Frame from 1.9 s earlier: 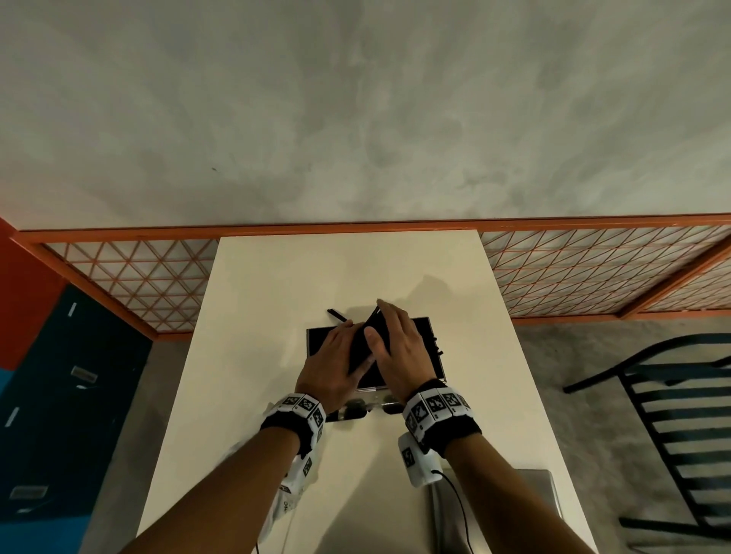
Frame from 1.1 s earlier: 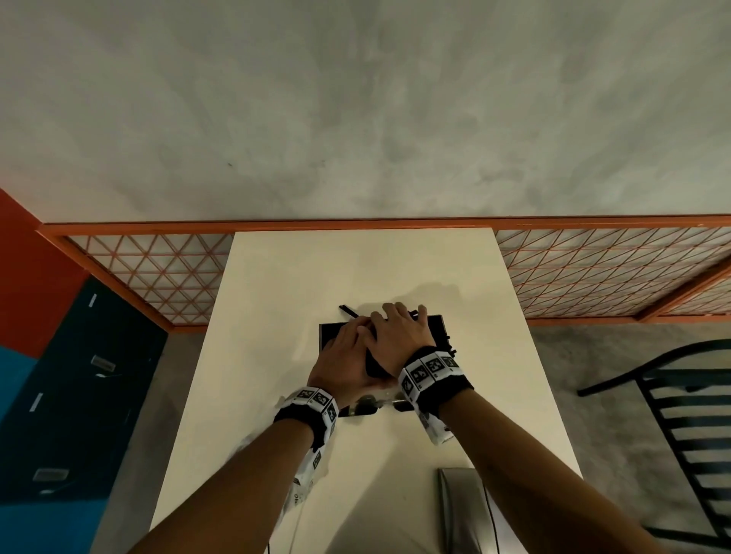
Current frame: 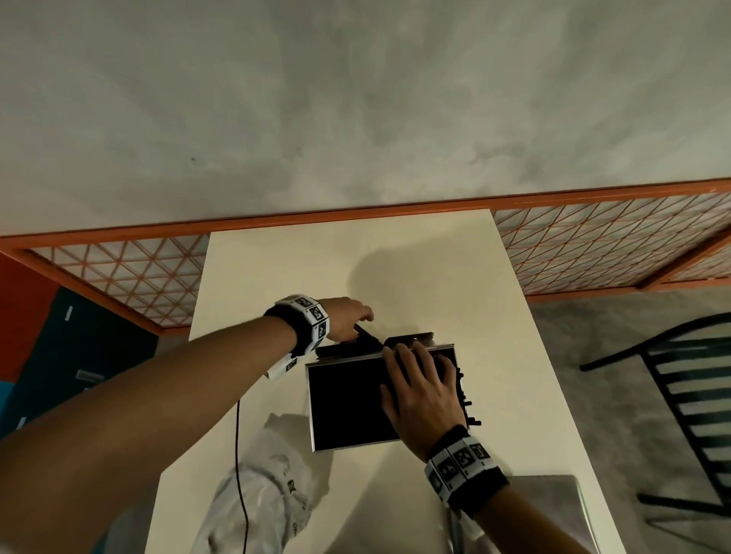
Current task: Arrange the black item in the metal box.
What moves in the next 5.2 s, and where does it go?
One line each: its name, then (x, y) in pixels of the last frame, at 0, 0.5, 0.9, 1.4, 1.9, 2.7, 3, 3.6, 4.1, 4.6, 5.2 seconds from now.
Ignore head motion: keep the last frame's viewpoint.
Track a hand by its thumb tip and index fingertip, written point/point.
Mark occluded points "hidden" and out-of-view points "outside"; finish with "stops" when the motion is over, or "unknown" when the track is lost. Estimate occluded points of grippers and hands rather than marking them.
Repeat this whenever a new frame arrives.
large bundle of black straws: (388, 399) (389, 405) (390, 407) (390, 408) (391, 402) (390, 405) (389, 387) (394, 369) (387, 370) (393, 369) (399, 367)
small bunch of black straws: (367, 336) (377, 344) (378, 345) (375, 343) (346, 322) (329, 308) (315, 295) (418, 284) hidden hidden hidden
left hand: (355, 333)/(369, 316) (366, 343)/(377, 346) (372, 343)/(378, 342) (366, 341)/(368, 341) (337, 319)/(355, 325) (321, 305)/(338, 311) (292, 293)/(303, 293) (382, 309)/(384, 315) (372, 374)/(372, 355) (405, 408)/(361, 339) (407, 402)/(362, 339)
right hand: (385, 384)/(390, 352) (387, 391)/(392, 358) (387, 395)/(392, 361) (389, 396)/(393, 362) (386, 389)/(390, 356) (388, 391)/(391, 359) (383, 370)/(387, 343) (444, 302)/(429, 290) (416, 306)/(401, 302) (421, 340)/(430, 320) (451, 355)/(453, 342)

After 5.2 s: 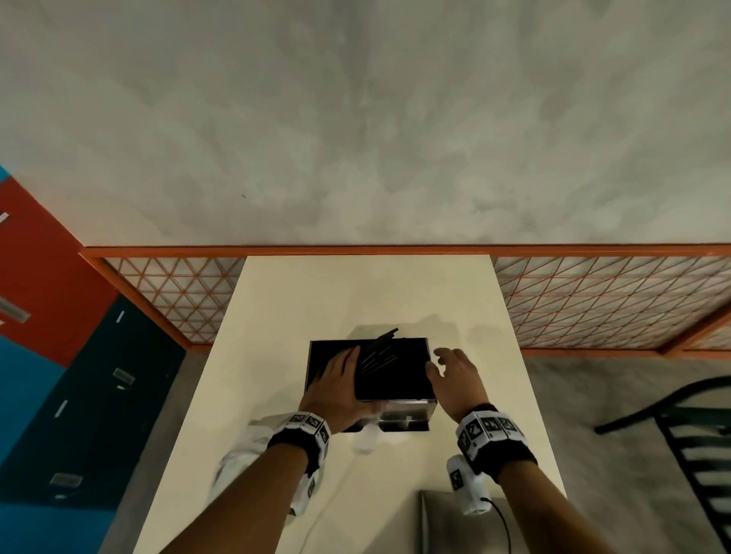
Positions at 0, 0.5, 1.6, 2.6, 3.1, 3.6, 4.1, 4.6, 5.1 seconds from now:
left hand: (387, 400)/(356, 345) (391, 408)/(351, 352) (389, 397)/(354, 346) (387, 396)/(352, 344) (386, 396)/(351, 341) (385, 397)/(360, 340) (390, 395)/(376, 339) (376, 382)/(380, 334) (395, 391)/(384, 352)
right hand: (428, 363)/(433, 354) (411, 386)/(425, 376) (399, 391)/(413, 384) (386, 404)/(390, 398) (383, 390)/(393, 390) (399, 374)/(397, 368) (403, 374)/(398, 372) (427, 348)/(419, 365) (408, 348)/(411, 338)

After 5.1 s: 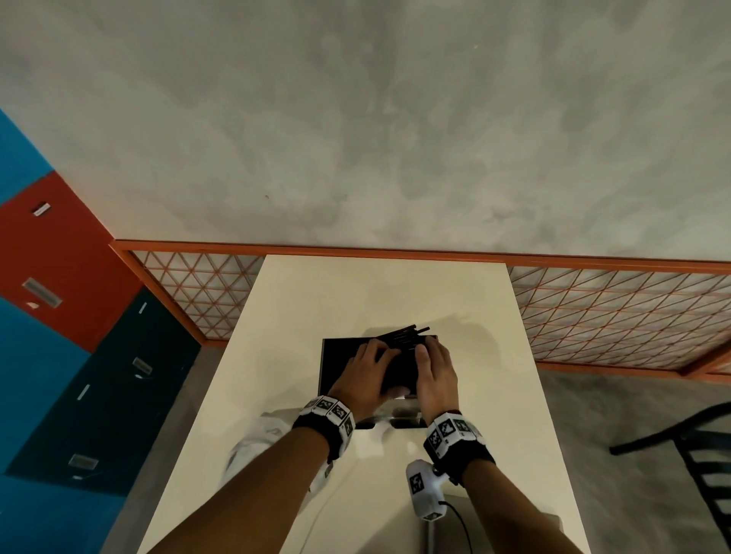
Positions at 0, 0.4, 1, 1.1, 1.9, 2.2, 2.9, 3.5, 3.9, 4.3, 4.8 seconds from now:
large bundle of black straws: (396, 362) (393, 363) (386, 371) (386, 372) (390, 387) (392, 394) (390, 383) (397, 364) stops
left hand: (407, 390)/(397, 351) (394, 402)/(374, 339) (399, 412)/(385, 360) (397, 414)/(384, 365) (398, 425)/(388, 381) (399, 432)/(389, 386) (401, 422)/(384, 375) (399, 398)/(379, 331) (405, 397)/(392, 332) (407, 398)/(397, 342) (400, 401)/(391, 346)
right hand: (422, 347)/(425, 339) (420, 353)/(423, 340) (408, 345)/(410, 344) (407, 350)/(410, 348) (427, 373)/(427, 366) (429, 382)/(431, 379) (426, 370)/(426, 372) (443, 344)/(446, 352) (444, 347)/(442, 357) (435, 361)/(441, 362) (443, 359)/(444, 363)

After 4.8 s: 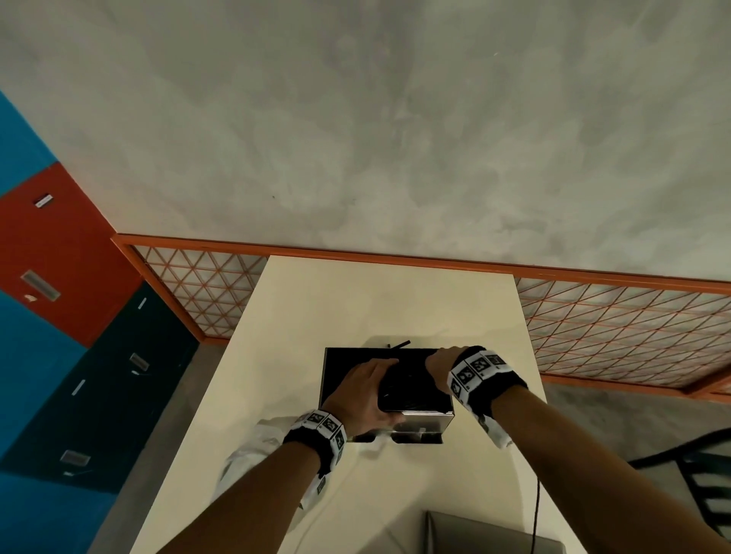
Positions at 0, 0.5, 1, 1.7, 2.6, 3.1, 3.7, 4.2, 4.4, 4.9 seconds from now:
rectangular metal box: (387, 393) (387, 393) (387, 393) (387, 393) (383, 410) (384, 423) (384, 420) (386, 400) stops
large bundle of black straws: (400, 380) (399, 378) (389, 379) (387, 377) (381, 410) (382, 427) (383, 421) (386, 386) (399, 384) (395, 383)
single black straw: (390, 354) (390, 354) (390, 354) (390, 354) (390, 354) (390, 354) (378, 334) (422, 328) hidden hidden
left hand: (403, 417)/(396, 358) (397, 413)/(377, 349) (391, 385)/(381, 347) (378, 387)/(384, 353) (380, 342)/(386, 341) (381, 357)/(408, 360) (350, 324)/(353, 325) (387, 347)/(385, 354) (374, 372)/(376, 370) (385, 390)/(368, 348)
right hand: (450, 374)/(451, 379) (522, 335)/(521, 340) (408, 362)/(414, 369) (392, 351)/(396, 346) (399, 402)/(407, 374) (400, 422)/(409, 389) (399, 415)/(408, 383) (402, 368)/(405, 353) (450, 357)/(440, 339) (434, 357)/(450, 345)

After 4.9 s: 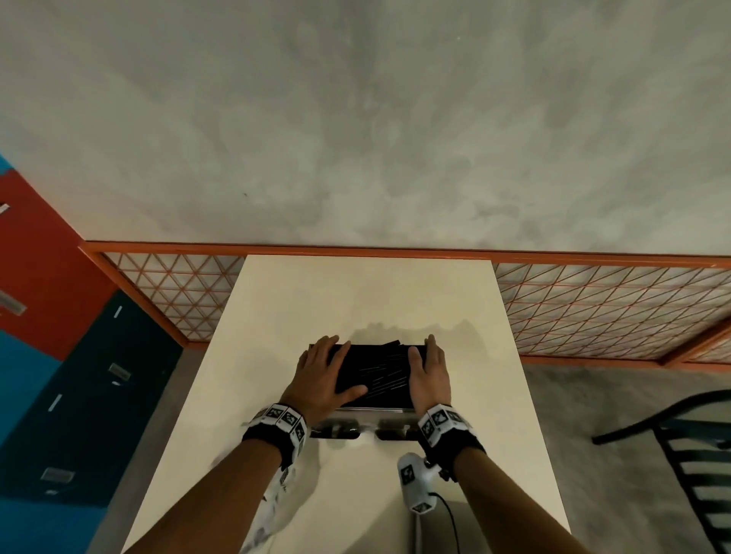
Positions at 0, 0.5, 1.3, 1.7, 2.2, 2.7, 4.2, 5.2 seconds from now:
left hand: (365, 382)/(347, 342) (364, 380)/(342, 350) (375, 411)/(359, 356) (376, 411)/(357, 355) (376, 412)/(356, 354) (377, 413)/(355, 351) (366, 397)/(388, 357) (393, 414)/(378, 366)
right hand: (412, 347)/(428, 334) (399, 345)/(395, 340) (396, 412)/(407, 399) (395, 415)/(405, 403) (392, 422)/(394, 396) (395, 415)/(396, 395) (446, 348)/(440, 338) (388, 383)/(391, 369)

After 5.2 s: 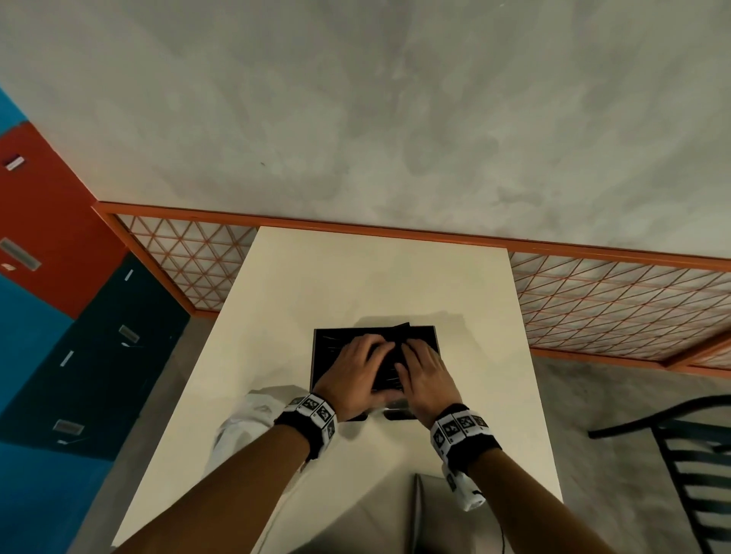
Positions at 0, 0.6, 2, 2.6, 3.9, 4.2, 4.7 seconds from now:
large bundle of black straws: (386, 353) (381, 368) (376, 379) (377, 378) (392, 353) (404, 356) (385, 358)
left hand: (403, 392)/(390, 344) (388, 409)/(372, 374) (387, 419)/(374, 392) (394, 419)/(367, 390) (391, 386)/(383, 353) (395, 383)/(391, 341) (389, 381)/(374, 342)
right hand: (399, 362)/(403, 349) (397, 382)/(398, 371) (383, 376)/(388, 352) (392, 372)/(391, 363) (419, 353)/(409, 339) (459, 319)/(440, 321) (410, 346)/(410, 350)

